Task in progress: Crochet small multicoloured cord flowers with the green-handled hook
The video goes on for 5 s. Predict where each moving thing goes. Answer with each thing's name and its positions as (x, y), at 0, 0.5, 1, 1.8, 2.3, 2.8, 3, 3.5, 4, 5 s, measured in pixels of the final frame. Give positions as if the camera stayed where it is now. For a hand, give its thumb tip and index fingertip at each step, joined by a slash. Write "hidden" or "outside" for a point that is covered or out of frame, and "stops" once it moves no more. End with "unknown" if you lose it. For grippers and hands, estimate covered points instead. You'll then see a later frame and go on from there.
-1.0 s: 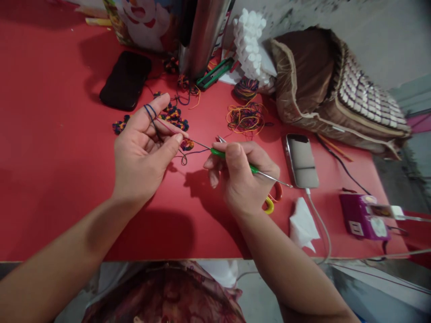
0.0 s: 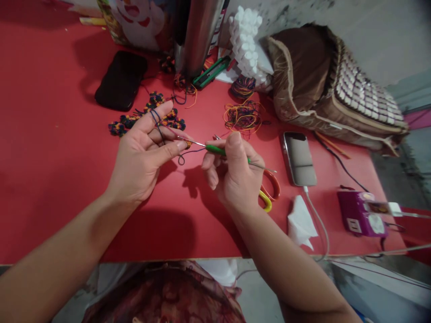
green-handled crochet hook: (229, 154) (225, 160) (210, 169) (218, 160) (222, 156) (224, 157) (225, 157) (227, 159) (242, 152) (232, 155)
unfinished multicoloured cord flower with working cord: (187, 144) (190, 148) (192, 153) (186, 147) (183, 144) (181, 142) (181, 142) (175, 143) (168, 148) (178, 143)
left hand: (193, 141)/(177, 109) (196, 144)/(180, 113) (196, 150)/(180, 104) (188, 144)/(173, 104) (186, 142)/(171, 102) (189, 142)/(170, 105) (187, 140)/(168, 103) (183, 144)/(172, 98) (176, 147)/(177, 106) (182, 139)/(177, 106)
right hand: (232, 127)/(205, 153) (223, 137)/(203, 149) (194, 163)/(187, 154) (200, 155)/(199, 145) (206, 154)/(202, 140) (208, 154)/(206, 141) (209, 154)/(205, 141) (208, 156)/(203, 145) (229, 146)/(219, 139) (216, 146)/(212, 141)

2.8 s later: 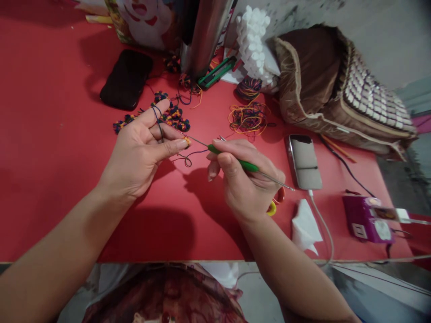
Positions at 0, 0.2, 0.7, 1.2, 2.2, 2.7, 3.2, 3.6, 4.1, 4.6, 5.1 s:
green-handled crochet hook: (233, 159) (233, 159) (236, 161) (251, 154) (240, 157) (239, 157) stops
unfinished multicoloured cord flower with working cord: (187, 143) (186, 143) (181, 143) (174, 148) (183, 144) stops
left hand: (196, 143)/(176, 104) (193, 141)/(174, 102) (189, 145)/(179, 97) (182, 148)/(184, 106) (188, 140)/(183, 106) (187, 139)/(182, 107) (187, 141)/(181, 108) (188, 139)/(181, 107) (187, 139)/(181, 109) (192, 139)/(180, 108) (194, 138)/(182, 108)
right hand: (216, 156)/(215, 142) (217, 155)/(213, 143) (216, 158)/(211, 147) (238, 148)/(228, 141) (224, 148)/(220, 143) (224, 148)/(220, 144) (220, 149)/(217, 145) (222, 150)/(218, 144) (226, 148)/(216, 140) (225, 149)/(213, 142) (222, 148)/(212, 142)

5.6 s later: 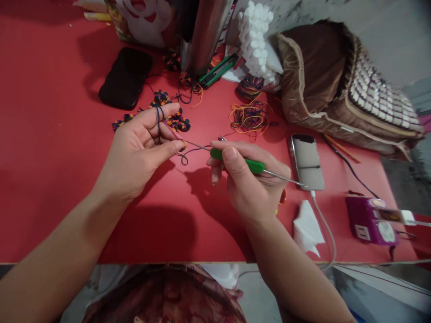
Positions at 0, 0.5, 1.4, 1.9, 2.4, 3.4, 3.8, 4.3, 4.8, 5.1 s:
green-handled crochet hook: (237, 161) (237, 160) (239, 162) (235, 165) (228, 172) (214, 169) (213, 167) (218, 161) (218, 159) (219, 157)
unfinished multicoloured cord flower with working cord: (184, 145) (188, 147) (188, 147) (187, 147) (189, 146) (193, 149) (192, 151) (193, 149) (193, 148) (194, 153)
left hand: (190, 140)/(182, 108) (193, 143)/(188, 110) (192, 147)/(184, 109) (192, 144)/(190, 103) (195, 146)/(186, 86) (196, 149)/(186, 101) (197, 148)/(185, 95) (196, 147)/(190, 102) (196, 146)/(187, 103) (196, 151)/(189, 100)
right hand: (221, 149)/(215, 142) (222, 147)/(215, 144) (225, 149)/(212, 145) (218, 154)/(206, 147) (207, 163)/(193, 151) (197, 163)/(185, 144) (196, 159)/(185, 147) (206, 152)/(198, 140) (208, 146)/(199, 142) (213, 138)/(201, 142)

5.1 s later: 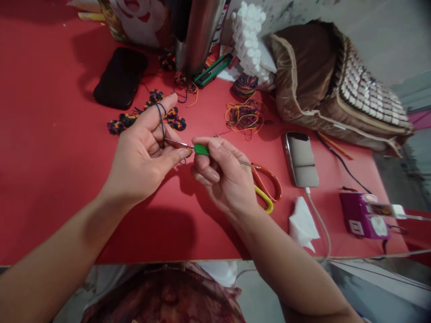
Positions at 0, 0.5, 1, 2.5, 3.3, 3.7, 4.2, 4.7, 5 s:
green-handled crochet hook: (213, 154) (213, 159) (215, 157) (226, 152) (226, 154) (226, 156) (228, 160) (229, 164) (230, 160)
unfinished multicoloured cord flower with working cord: (189, 152) (189, 147) (187, 145) (180, 143) (176, 144) (170, 147) (165, 160) (164, 170) (180, 166)
left hand: (191, 149)/(183, 98) (191, 146)/(177, 102) (187, 142)/(171, 98) (181, 141)/(173, 102) (180, 142)/(173, 102) (177, 148)/(178, 101) (178, 156)/(191, 118) (174, 167)/(199, 138) (188, 161)/(201, 124)
right hand: (207, 135)/(196, 140) (202, 148)/(195, 139) (206, 146)/(196, 137) (215, 137)/(209, 136) (216, 143)/(209, 139) (214, 145)/(209, 141) (214, 152)/(207, 149) (213, 160)/(206, 158) (219, 150)/(208, 152)

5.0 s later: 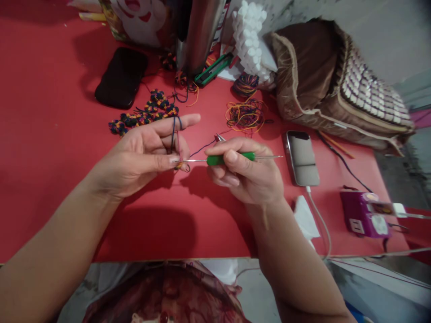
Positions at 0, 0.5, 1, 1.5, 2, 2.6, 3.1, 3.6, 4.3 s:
green-handled crochet hook: (231, 159) (223, 146) (222, 148) (211, 166) (224, 162) (233, 160) (233, 163) (226, 159) (236, 165)
unfinished multicoloured cord flower with working cord: (181, 165) (186, 144) (186, 142) (189, 150) (185, 151) (173, 151) (166, 157) (183, 148) (167, 159)
left hand: (189, 161)/(202, 123) (193, 141)/(184, 108) (190, 140)/(180, 102) (205, 152)/(189, 112) (194, 152)/(188, 104) (181, 148)/(188, 107) (170, 153)/(195, 122) (189, 147)/(185, 104) (171, 155)/(199, 129)
right hand: (220, 149)/(209, 151) (219, 132)/(205, 134) (215, 133)/(204, 135) (194, 159)/(185, 147) (211, 152)/(204, 143) (220, 150)/(210, 143) (219, 157)/(212, 148) (213, 148)/(202, 141) (221, 158)/(212, 152)

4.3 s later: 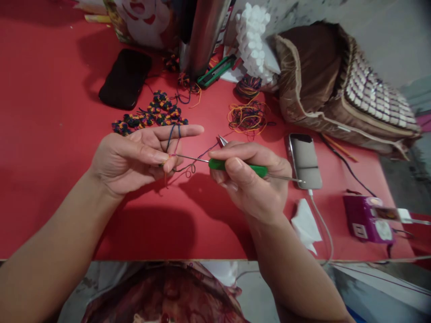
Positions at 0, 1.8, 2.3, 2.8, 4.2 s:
green-handled crochet hook: (238, 168) (122, 195) (137, 188) (159, 176) (222, 172)
unfinished multicoloured cord flower with working cord: (169, 161) (116, 154) (129, 152) (147, 149) (190, 158)
left hand: (173, 157)/(201, 131) (108, 110)/(115, 135) unknown

